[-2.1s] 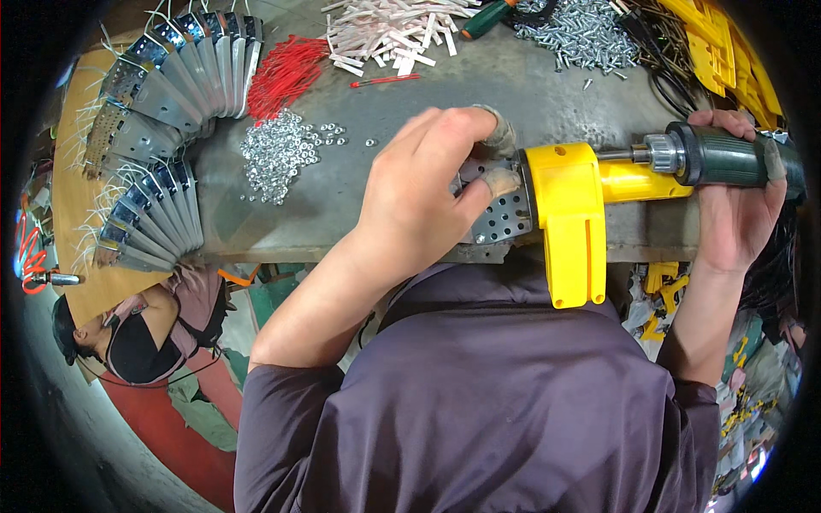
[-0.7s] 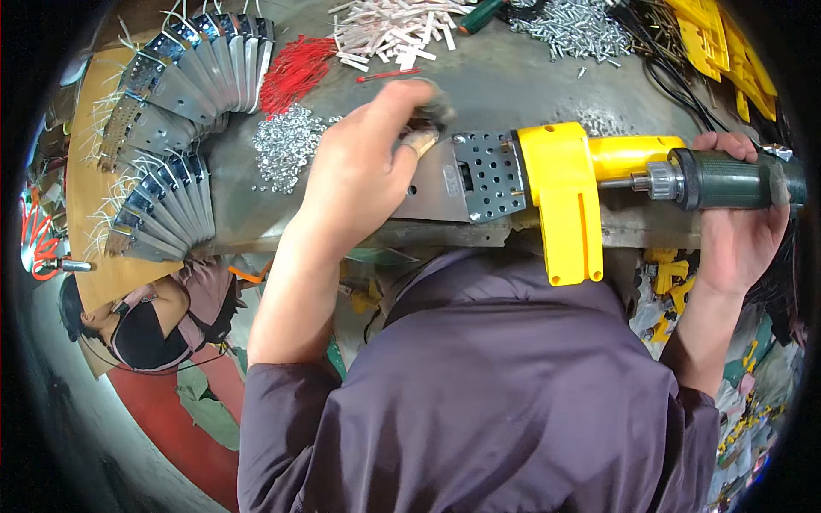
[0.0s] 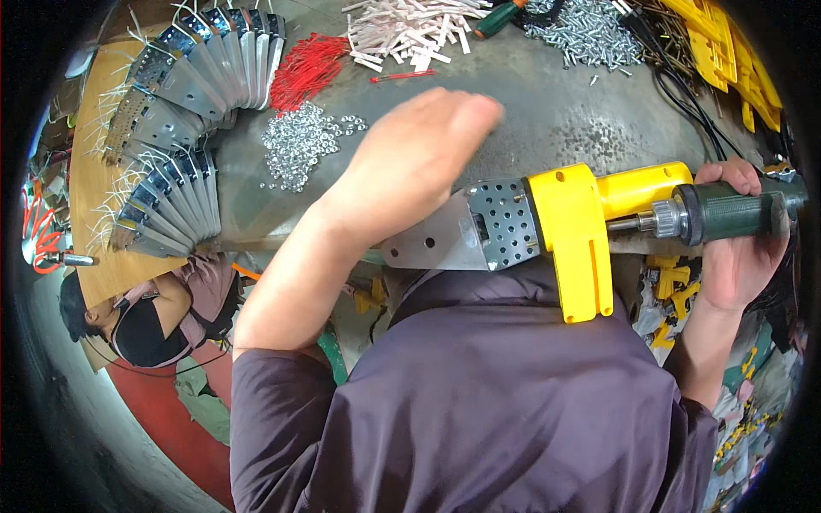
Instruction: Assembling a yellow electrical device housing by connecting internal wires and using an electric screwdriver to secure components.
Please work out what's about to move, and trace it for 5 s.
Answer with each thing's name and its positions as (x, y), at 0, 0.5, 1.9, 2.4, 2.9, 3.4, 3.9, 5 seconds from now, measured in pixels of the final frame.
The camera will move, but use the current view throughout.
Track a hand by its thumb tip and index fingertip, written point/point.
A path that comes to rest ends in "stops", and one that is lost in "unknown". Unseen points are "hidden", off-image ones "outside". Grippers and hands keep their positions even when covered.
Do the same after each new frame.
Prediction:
dark green electric screwdriver: (721, 213) (716, 179) (723, 193) (744, 162) (761, 197) stops
assembled yellow device with metal plate and cord: (566, 209) (555, 176) (562, 174) (504, 181) (518, 176) (375, 99) (405, 83) (356, 102)
left hand: (468, 143)/(486, 129) (474, 200)/(478, 177) (504, 217)/(505, 199) (462, 227)/(449, 151) (424, 230)/(416, 177) (357, 194)/(311, 173) (339, 195)/(299, 185) (373, 260)/(321, 224)
right hand: (783, 230)/(758, 188) (772, 187)/(743, 148) (778, 203)/(758, 173) (743, 199)/(761, 169) (650, 49)/(657, 31) unknown

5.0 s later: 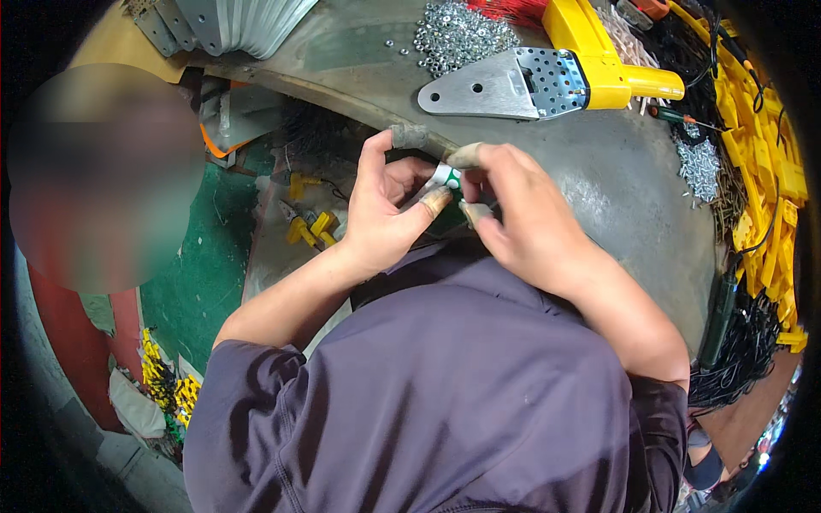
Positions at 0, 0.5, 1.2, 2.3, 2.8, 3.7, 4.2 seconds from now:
assembled yellow device with metal plate and cord: (603, 80) (604, 75) (591, 80) (595, 70) (597, 70) (586, 87) (211, 277)
left hand: (442, 198)/(403, 127) (517, 138)/(527, 72) (508, 139)/(525, 82) (532, 143)/(543, 90) (535, 143)/(549, 87) (535, 136)/(548, 82) (186, 226)/(268, 9)
right hand: (483, 208)/(467, 164) (613, 55)/(595, 8) (664, 26)/outside (640, 18)/(632, 9) (632, 17)/(632, 11) unknown

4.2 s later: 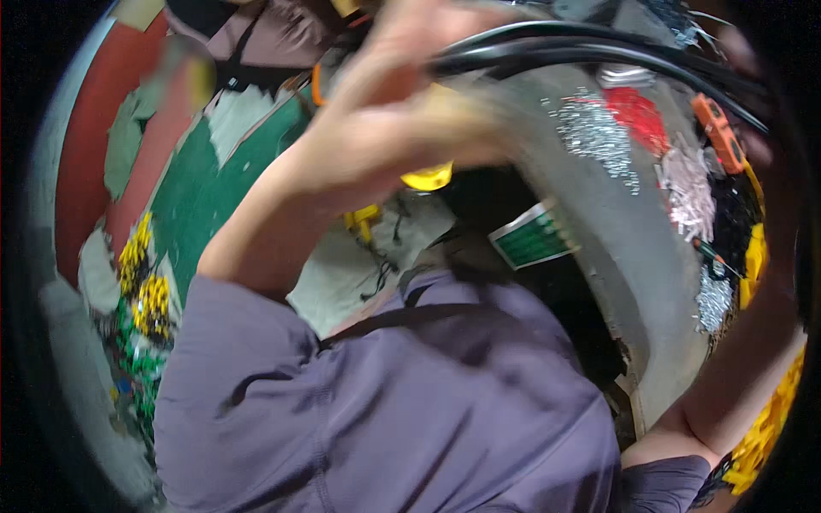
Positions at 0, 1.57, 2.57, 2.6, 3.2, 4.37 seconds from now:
perforated metal heating plate with white wires: hidden (615, 24) (635, 272) (635, 273) (642, 270) (640, 290)
black and silver ring gasket: hidden hidden (742, 263) (732, 282) (675, 334) (649, 312)
left hand: (457, 127)/(530, 40) (628, 64)/(626, 15) (595, 285)/(640, 259) (597, 288)/(642, 258) (614, 291)/(656, 256) (611, 314)/(666, 282)

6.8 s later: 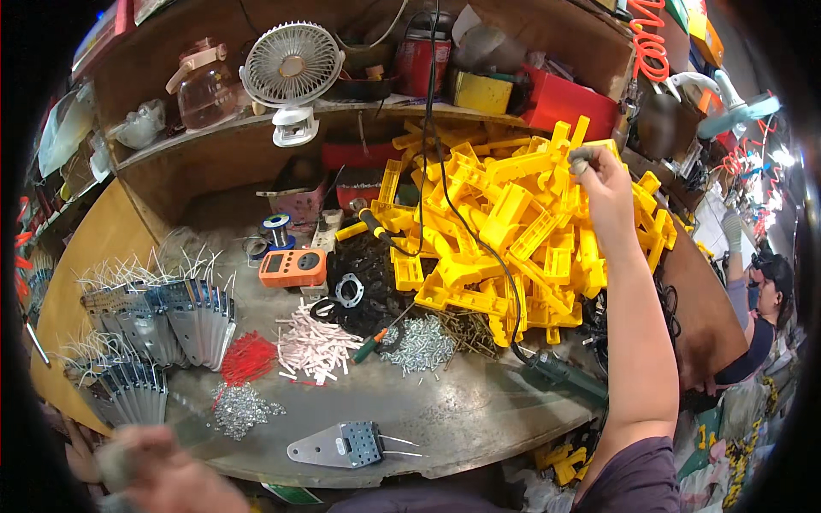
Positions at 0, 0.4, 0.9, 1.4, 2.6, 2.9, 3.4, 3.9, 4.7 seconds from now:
perforated metal heating plate with white wires: (341, 445) (341, 445) (341, 445) (341, 445) (341, 445) (341, 445) (341, 445) (341, 445) (377, 433)
yellow plastic housing half: hidden hidden (464, 137) (351, 266) (381, 461) (383, 469) (346, 425) (345, 416) (409, 408)
long brass-colored screw: hidden hidden hidden hidden (408, 443) (398, 457) hidden hidden hidden
left hand: outside/(99, 462) (309, 451)/(274, 425) (309, 449)/(285, 420) (292, 487)/(281, 410) (375, 481)/(383, 447) (370, 488)/(394, 459) (332, 453)/(361, 443) (336, 440)/(370, 435) (387, 453)/(348, 383)
right hand: (575, 162)/(572, 156) (466, 172)/(466, 162) (482, 156)/(490, 143) (404, 265)/(382, 229) (413, 452)/(432, 446) (415, 482)/(413, 473) (456, 327)/(440, 312) (382, 438)/(396, 396) (448, 443)/(428, 396)

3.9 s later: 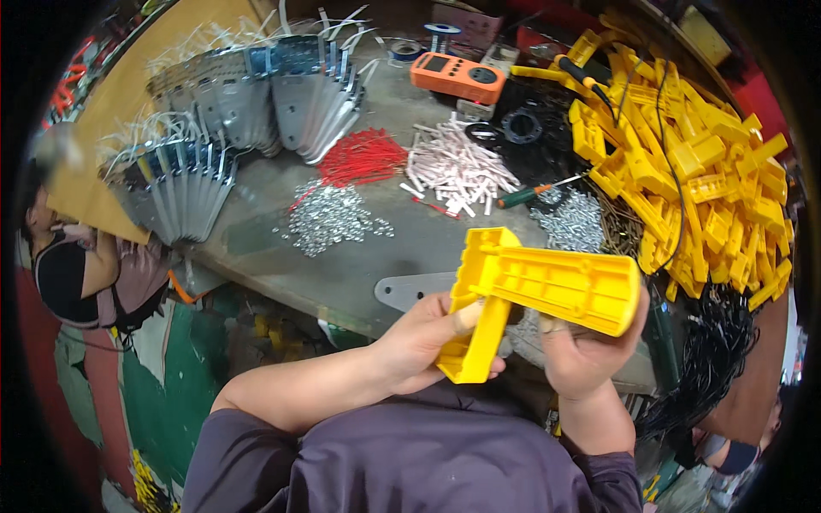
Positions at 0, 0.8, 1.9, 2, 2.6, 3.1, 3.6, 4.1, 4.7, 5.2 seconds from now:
dark green electric screwdriver: (661, 340) (661, 340) (661, 340) (661, 340) (698, 345) (633, 304) (637, 305) (632, 307) (632, 303) (633, 300)
perforated metal heating plate with white wires: (423, 290) (484, 304) (484, 326) (469, 323) (443, 325) (445, 327) (432, 315) (451, 327) stops
black and silver ring gasket: hidden (503, 303) hidden hidden (472, 322) (472, 326) (483, 321) stops
yellow plastic housing half: (498, 272) (582, 295) (529, 307) (522, 305) (504, 320) (511, 317) (507, 320) (512, 317) stops
left hand: (469, 299)/(501, 306) (506, 336)/(517, 231) (493, 345)/(527, 272) (488, 342)/(519, 274) (467, 354)/(489, 279) (467, 355)/(492, 279) (376, 244)/(394, 217) (450, 303)/(468, 269) (461, 305)/(488, 267) (460, 306)/(477, 273)
right hand: (530, 319)/(592, 276) (606, 359)/(610, 292) (565, 329)/(559, 297) (553, 334)/(556, 299) (683, 366)/(681, 331) (673, 302)/(652, 293) stops

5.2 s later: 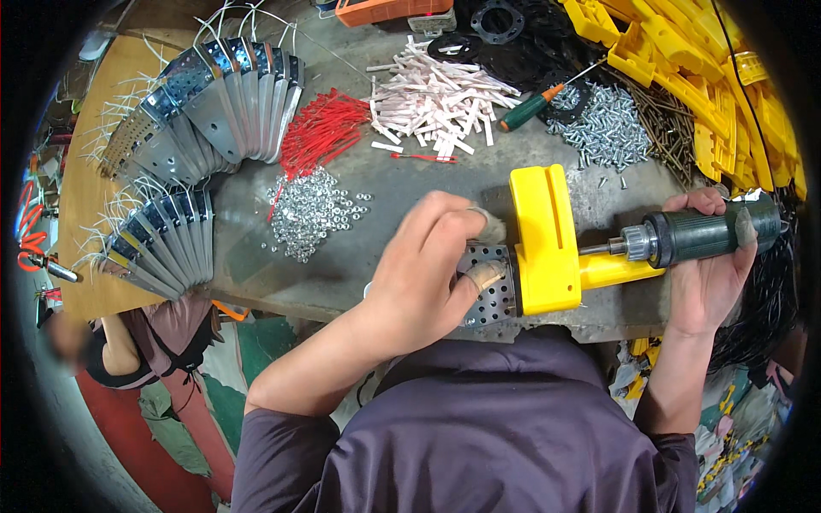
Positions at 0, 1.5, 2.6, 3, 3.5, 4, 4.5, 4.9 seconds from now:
dark green electric screwdriver: (703, 232) (704, 262) (705, 259) (703, 260) (705, 263) (678, 255) (663, 208) (673, 219)
perforated metal heating plate with white wires: (485, 292) (491, 279) (458, 273) (456, 278) (462, 269) (448, 253) (358, 242) (370, 236)
black and silver ring gasket: (517, 282) (511, 268) (510, 270) (509, 279) (511, 268) (489, 258) hidden hidden
yellow plastic housing half: (549, 267) (547, 263) (547, 268) (545, 270) (544, 263) (543, 262) (436, 197) (448, 221)
left hand: (484, 269)/(490, 230) (509, 302)/(513, 216) (468, 298)/(473, 265) (483, 301)/(488, 269) (485, 308)/(481, 295) (479, 301)/(469, 281) (354, 246)/(305, 204) (379, 241)/(363, 182)
right hand: (749, 230)/(725, 206) (751, 264)/(729, 239) (751, 268)/(728, 238) (750, 271)/(724, 240) (749, 271)/(722, 245) (742, 266)/(720, 249) (703, 254)/(719, 225) unknown

